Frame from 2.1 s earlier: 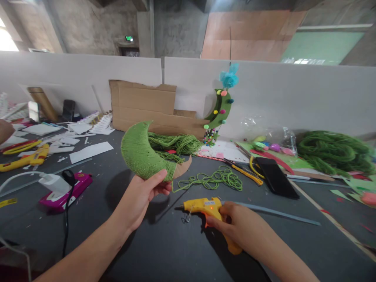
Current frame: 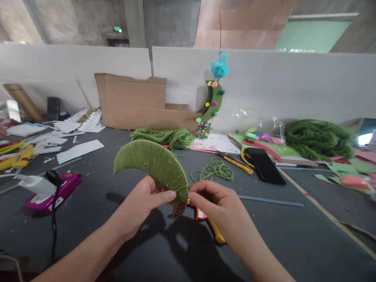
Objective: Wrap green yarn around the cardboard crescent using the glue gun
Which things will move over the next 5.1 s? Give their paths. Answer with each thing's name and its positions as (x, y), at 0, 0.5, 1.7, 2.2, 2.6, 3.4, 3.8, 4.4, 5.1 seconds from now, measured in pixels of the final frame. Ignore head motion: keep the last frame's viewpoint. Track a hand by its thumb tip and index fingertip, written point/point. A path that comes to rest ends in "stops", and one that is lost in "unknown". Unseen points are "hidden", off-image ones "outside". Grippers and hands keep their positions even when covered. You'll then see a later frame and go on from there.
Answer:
yarn-wrapped cardboard crescent: (156, 160) (144, 169) (140, 164) (145, 164) (156, 157) (165, 153) (162, 154) (161, 158) (158, 151)
left hand: (178, 191)/(181, 178) (171, 188)/(175, 191) (171, 190)/(175, 203) (177, 199)/(178, 204) (183, 206)/(184, 190) (175, 210)/(179, 195) (173, 204)/(171, 205) (174, 202)/(173, 198) (169, 199)/(164, 203)
right hand: (189, 192)/(189, 199) (185, 207)/(176, 210) (189, 196)/(185, 200) (191, 196)/(191, 203) (190, 197)/(190, 205) (192, 197)/(189, 201) (198, 195)/(191, 183) (205, 190)/(200, 190) (192, 195)/(187, 179)

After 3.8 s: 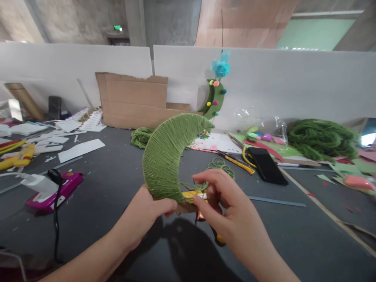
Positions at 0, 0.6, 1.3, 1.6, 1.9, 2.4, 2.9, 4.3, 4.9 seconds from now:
yarn-wrapped cardboard crescent: (163, 154) (163, 157) (160, 151) (168, 157) (164, 156) (161, 156) (169, 146) (182, 150) (189, 134)
left hand: (174, 204)/(173, 205) (175, 202)/(175, 198) (170, 199)/(165, 203) (174, 207)/(171, 206) (171, 205)/(169, 205) (177, 198)/(178, 196) (184, 202)/(184, 190) (188, 216)/(188, 192) (185, 203)/(182, 175)
right hand: (200, 195)/(193, 183) (207, 190)/(202, 190) (194, 194)/(189, 179) (202, 195)/(197, 203) (193, 196)/(183, 198) (189, 203)/(179, 206) (200, 195)/(194, 203) (192, 201)/(191, 206) (191, 196)/(188, 203)

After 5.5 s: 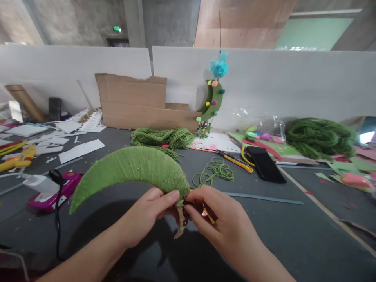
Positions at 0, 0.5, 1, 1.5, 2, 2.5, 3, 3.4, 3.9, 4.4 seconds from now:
yarn-wrapped cardboard crescent: (141, 164) (147, 161) (152, 166) (158, 160) (156, 161) (156, 158) (160, 163) (159, 162) (156, 161) (138, 153)
left hand: (180, 190)/(180, 206) (183, 194)/(184, 213) (186, 201)/(192, 221) (184, 203)/(186, 195) (186, 206)/(189, 199) (183, 209)/(190, 202) (187, 210)/(193, 205) (185, 212)/(193, 206) (182, 200)/(187, 197) (166, 178)/(163, 182)
right hand: (192, 206)/(188, 208) (193, 200)/(192, 207) (193, 200)/(196, 208) (191, 201)/(192, 203) (195, 198)/(193, 205) (192, 197)/(191, 206) (196, 198)/(196, 205) (195, 198)/(197, 210) (193, 195)/(191, 201) (212, 177)/(209, 179)

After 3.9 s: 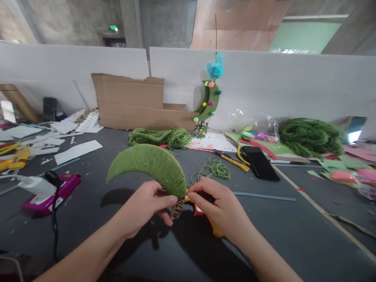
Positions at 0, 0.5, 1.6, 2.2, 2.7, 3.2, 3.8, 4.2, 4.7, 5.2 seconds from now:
yarn-wrapped cardboard crescent: (154, 161) (136, 154) (149, 171) (139, 165) (141, 161) (123, 151) (118, 148) (128, 152) (136, 152) (135, 153)
yellow hot glue gun: (201, 209) (201, 209) (201, 209) (201, 209) (201, 209) (203, 202) (217, 195) (224, 192) (216, 200) (211, 202)
loose green yarn strand: (213, 169) (208, 169) (227, 174) (220, 172) (218, 171) (212, 170) stops
left hand: (180, 198)/(184, 196) (165, 178)/(161, 182) (172, 193)/(175, 190) (157, 183)/(158, 187) (160, 178)/(167, 172) (154, 171)/(154, 171) (151, 170)/(149, 176) (157, 176)/(154, 181) (164, 186)/(162, 190) (164, 185)/(161, 191)
right hand: (191, 193)/(189, 200) (209, 176)/(206, 178) (192, 186)/(190, 184) (201, 188)/(203, 188) (209, 186)/(208, 186) (204, 210)/(211, 211) (212, 207)/(210, 205) (216, 202)/(209, 199) (197, 205)/(196, 207) (193, 207)/(193, 208)

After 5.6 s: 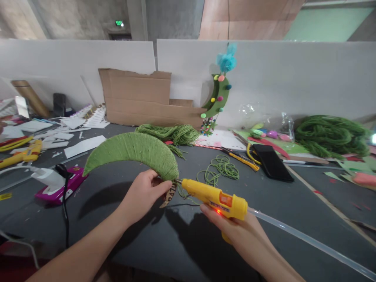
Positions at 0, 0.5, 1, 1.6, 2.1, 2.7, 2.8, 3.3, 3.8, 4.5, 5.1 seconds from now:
yarn-wrapped cardboard crescent: (141, 147) (140, 147) (130, 143) (113, 142) (123, 144) (148, 155) (149, 156) (154, 156) (160, 158) (168, 163) (170, 176)
yellow hot glue gun: (221, 202) (220, 203) (230, 187) (221, 191) (205, 205) (205, 210) stops
left hand: (170, 182)/(167, 188) (172, 183)/(169, 188) (161, 171)/(160, 176) (150, 158)/(149, 161) (157, 163)/(157, 166) (181, 191)/(178, 197) (183, 194)/(182, 198) (185, 200)/(186, 203) (188, 204)/(192, 200) (188, 212)/(194, 210) (181, 195)/(197, 209)
right hand: (200, 205)/(203, 210) (200, 207)/(204, 211) (211, 194)/(213, 201) (215, 203)/(211, 200) (204, 208)/(221, 221) (194, 192)/(195, 194) (196, 192)/(195, 195) (199, 190)/(198, 197) (199, 190)/(198, 198) (197, 197)/(198, 201) (188, 204)/(192, 213)

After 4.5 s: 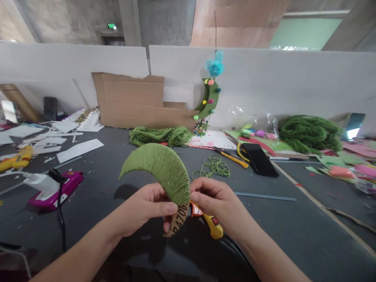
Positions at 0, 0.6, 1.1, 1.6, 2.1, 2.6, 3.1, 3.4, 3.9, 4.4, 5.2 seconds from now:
yarn-wrapped cardboard crescent: (162, 163) (163, 174) (169, 163) (167, 157) (156, 171) (121, 175) (127, 176) (132, 177) (141, 169) stops
left hand: (180, 207)/(186, 205) (173, 191)/(189, 203) (169, 194)/(186, 204) (170, 189)/(187, 188) (174, 185)/(179, 184) (168, 191)/(166, 206) (174, 196)/(177, 219) (174, 200)/(180, 222) (178, 210)/(180, 219) (179, 211)/(180, 212) (178, 211)/(177, 218)
right hand: (188, 192)/(190, 196) (180, 200)/(184, 207) (181, 204)/(180, 209) (186, 197)/(187, 205) (182, 202)/(178, 203) (184, 199)/(181, 192) unknown

